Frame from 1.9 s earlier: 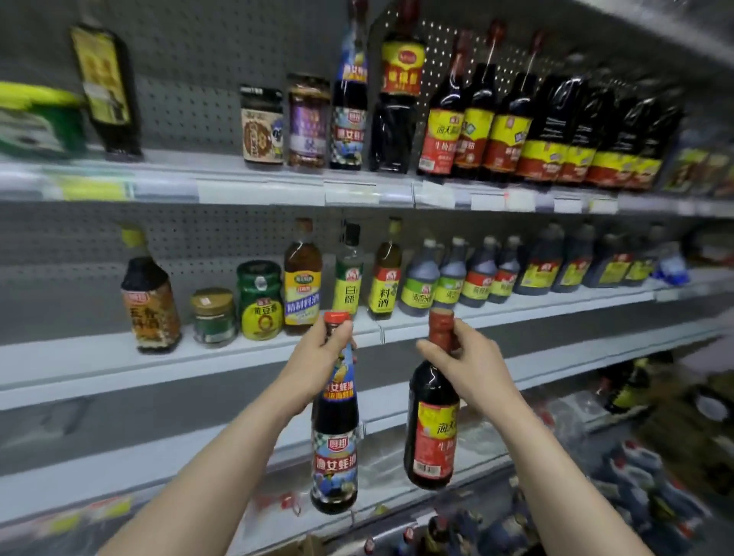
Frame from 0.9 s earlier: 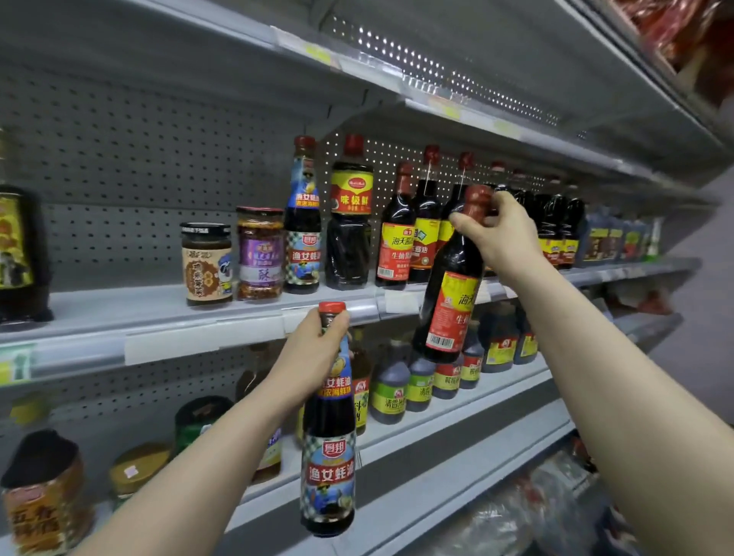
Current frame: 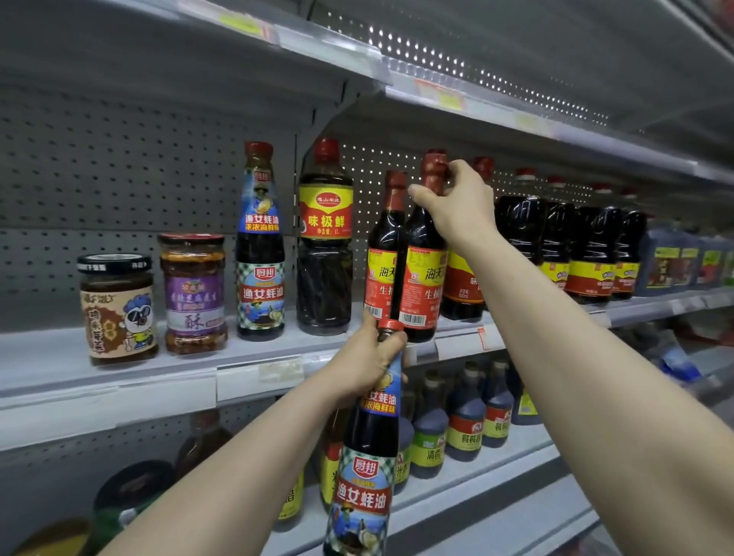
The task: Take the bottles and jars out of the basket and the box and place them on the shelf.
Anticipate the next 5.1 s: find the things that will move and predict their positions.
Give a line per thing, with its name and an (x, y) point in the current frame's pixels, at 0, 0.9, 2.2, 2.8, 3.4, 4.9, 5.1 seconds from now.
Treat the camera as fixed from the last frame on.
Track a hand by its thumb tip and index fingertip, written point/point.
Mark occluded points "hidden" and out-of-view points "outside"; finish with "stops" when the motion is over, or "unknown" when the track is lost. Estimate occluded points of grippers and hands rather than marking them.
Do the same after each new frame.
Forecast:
soy sauce bottle with red and yellow label: (422, 254) (394, 251) (374, 258) stops
oyster sauce bottle with blue label: (369, 453) (368, 439) (244, 403) (262, 225) (251, 240) (248, 247) (248, 247)
soy sauce bottle with red and yellow label: (387, 250) (365, 247) hidden hidden hidden hidden hidden
left hand: (407, 333)/(398, 315) (404, 331)/(397, 318) (278, 257)/(285, 271) (246, 314)/(250, 265) (251, 323)/(254, 281) (224, 354)/(234, 316) (188, 421)/(207, 382)
right hand: (411, 181)/(435, 173) (383, 184)/(409, 170) (223, 427)/(264, 378) (245, 239)/(291, 203) (237, 253)/(270, 223) (278, 318)/(293, 295) (272, 385)/(265, 374)

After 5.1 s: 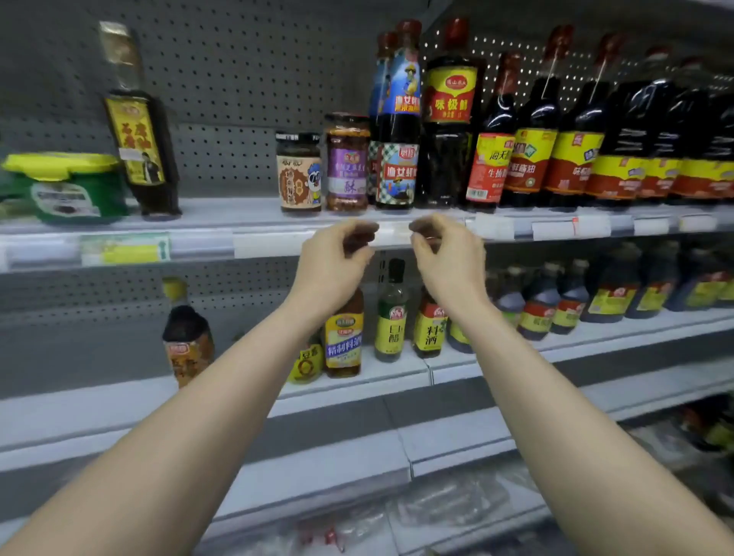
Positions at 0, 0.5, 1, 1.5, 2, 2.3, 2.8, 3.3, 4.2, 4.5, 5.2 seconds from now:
chili sauce jar with purple label: hidden outside outside outside outside outside outside outside outside (208, 516) (327, 176)
chili sauce jar with purple label: hidden outside outside outside outside outside outside outside outside (161, 514) (214, 259)
left hand: (369, 246)/(377, 223) (330, 462)/(345, 438) outside outside outside outside outside outside outside (182, 533)/(190, 482) (239, 278)/(224, 238)
right hand: (419, 231)/(411, 226) (425, 470)/(409, 472) outside outside outside outside outside outside outside/(248, 550) (218, 518)/(246, 461) (322, 186)/(359, 155)

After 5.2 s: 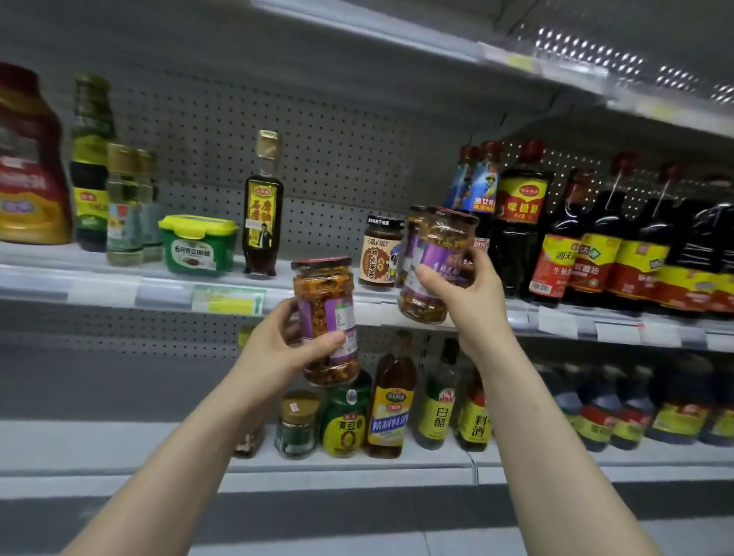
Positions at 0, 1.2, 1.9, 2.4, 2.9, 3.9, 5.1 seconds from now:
chili sauce jar with purple label: (437, 265) (418, 243) (451, 224) stops
chili sauce jar with purple label: (327, 321) (362, 261) (430, 272) (446, 263) (451, 255) (454, 250) (425, 247)
left hand: (342, 340)/(324, 301) (378, 277)/(358, 249) (434, 300)/(414, 259) (440, 294)/(424, 255) (458, 291)/(449, 246) (428, 292)/(420, 247) (420, 296)/(418, 262)
right hand: (416, 267)/(448, 244) (410, 253)/(433, 238) (433, 266)/(432, 252) (451, 273)/(440, 256) (431, 266)/(459, 237) (433, 256)/(462, 241) (416, 258)/(430, 247)

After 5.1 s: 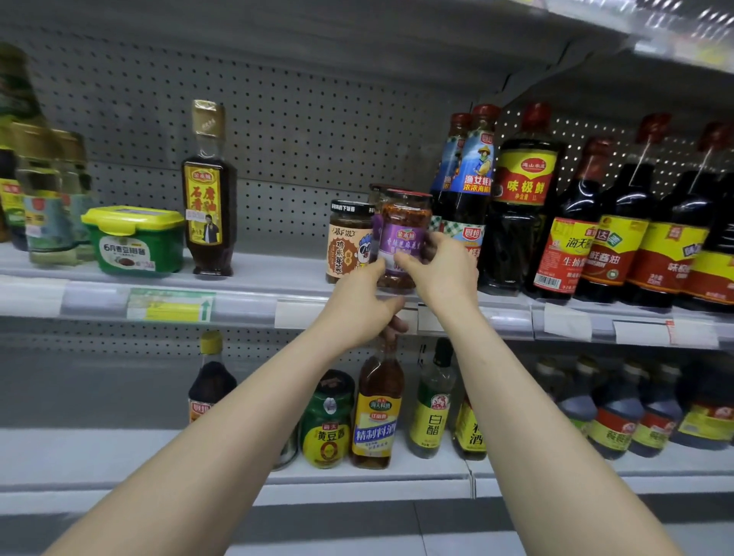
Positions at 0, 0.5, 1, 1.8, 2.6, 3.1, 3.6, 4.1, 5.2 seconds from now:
green tub with yellow lid: hidden hidden outside outside outside outside outside outside (226, 335)
sauce jar with black lid: hidden hidden outside outside outside outside outside outside (111, 359)
left hand: (398, 298)/(397, 257) (343, 357)/(358, 332) outside outside outside outside outside outside (93, 368)/(116, 337)
right hand: (395, 252)/(412, 238) (398, 341)/(404, 312) outside outside outside outside outside outside (194, 396)/(225, 304)

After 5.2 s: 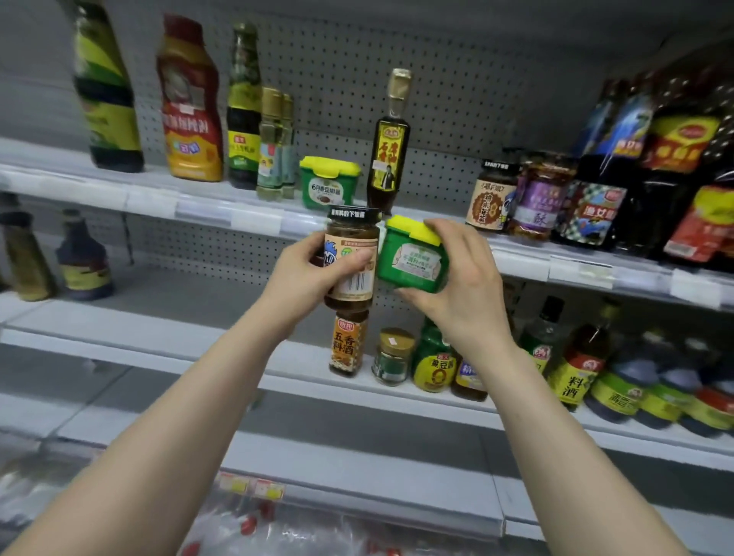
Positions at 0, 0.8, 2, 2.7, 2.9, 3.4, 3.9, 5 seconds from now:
green tub with yellow lid: (413, 254) (330, 190) (346, 204) (325, 214) (318, 208) (326, 188) (330, 174) (325, 171)
sauce jar with black lid: (350, 258) (255, 197) (280, 207) (264, 219) (260, 207) (265, 196) (276, 193) (273, 194)
left hand: (368, 254)/(361, 241) (244, 181)/(252, 177) (258, 185)/(284, 191) (248, 199)/(267, 193) (243, 187)/(262, 181) (252, 178)/(267, 177) (261, 174)/(282, 175) (258, 171)/(281, 179)
right hand: (398, 292)/(427, 228) (304, 218)/(322, 149) (321, 235)/(352, 173) (303, 244)/(323, 181) (303, 237)/(322, 178) (308, 216)/(334, 154) (309, 202)/(338, 148) (309, 200)/(335, 143)

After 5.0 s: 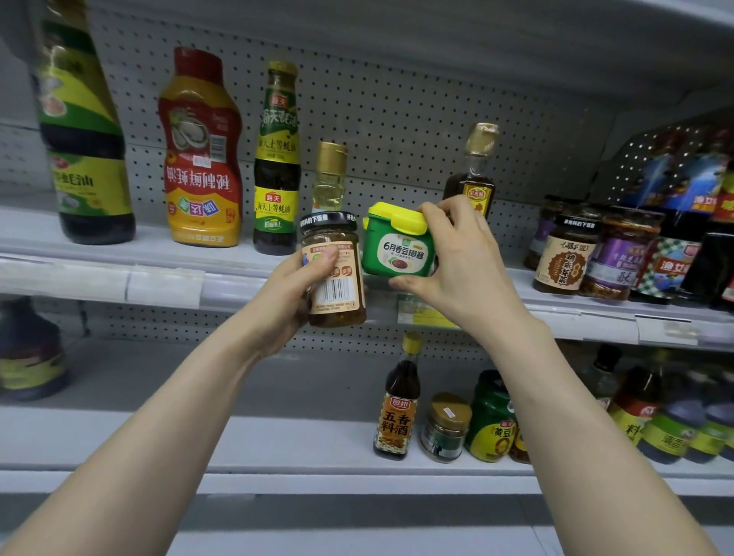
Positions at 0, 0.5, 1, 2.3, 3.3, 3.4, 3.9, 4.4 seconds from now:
sauce jar with black lid: (333, 269) (334, 271) (341, 272) (350, 270) (580, 252) (575, 246) (560, 248) (569, 253)
left hand: (339, 254)/(350, 255) (347, 256)/(348, 256) (348, 258)/(356, 256) (358, 263)/(355, 248) (603, 261)/(576, 239) (596, 255)/(569, 237) (580, 253)/(558, 236) (587, 255)/(558, 228)
right hand: (390, 280)/(420, 211) (394, 277)/(410, 212) (414, 250)/(416, 224) (428, 248)/(420, 219) (576, 279)/(596, 237) (589, 269)/(604, 229) (588, 274)/(575, 245) (589, 267)/(596, 233)

